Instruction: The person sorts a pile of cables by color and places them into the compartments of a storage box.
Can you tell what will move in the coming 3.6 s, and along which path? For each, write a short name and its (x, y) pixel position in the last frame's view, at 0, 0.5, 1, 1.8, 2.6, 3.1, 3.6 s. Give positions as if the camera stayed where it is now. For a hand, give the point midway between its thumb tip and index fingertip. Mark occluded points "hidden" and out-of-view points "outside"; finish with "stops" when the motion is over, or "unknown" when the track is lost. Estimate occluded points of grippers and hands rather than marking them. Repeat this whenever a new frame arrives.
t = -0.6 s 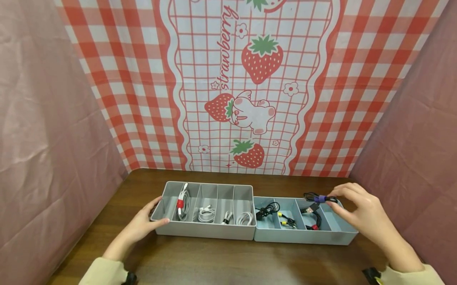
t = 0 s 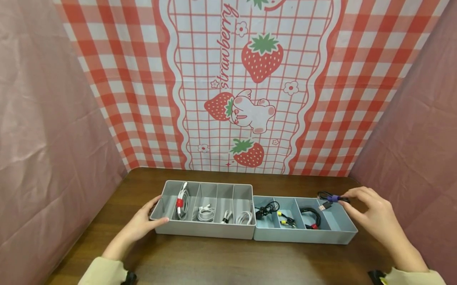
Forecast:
black USB cable with purple tie: (333, 199) (338, 202) (342, 206) (338, 213) (331, 216) stops
right hand: (344, 201) (348, 204) (352, 206) (348, 212) (337, 216) stops

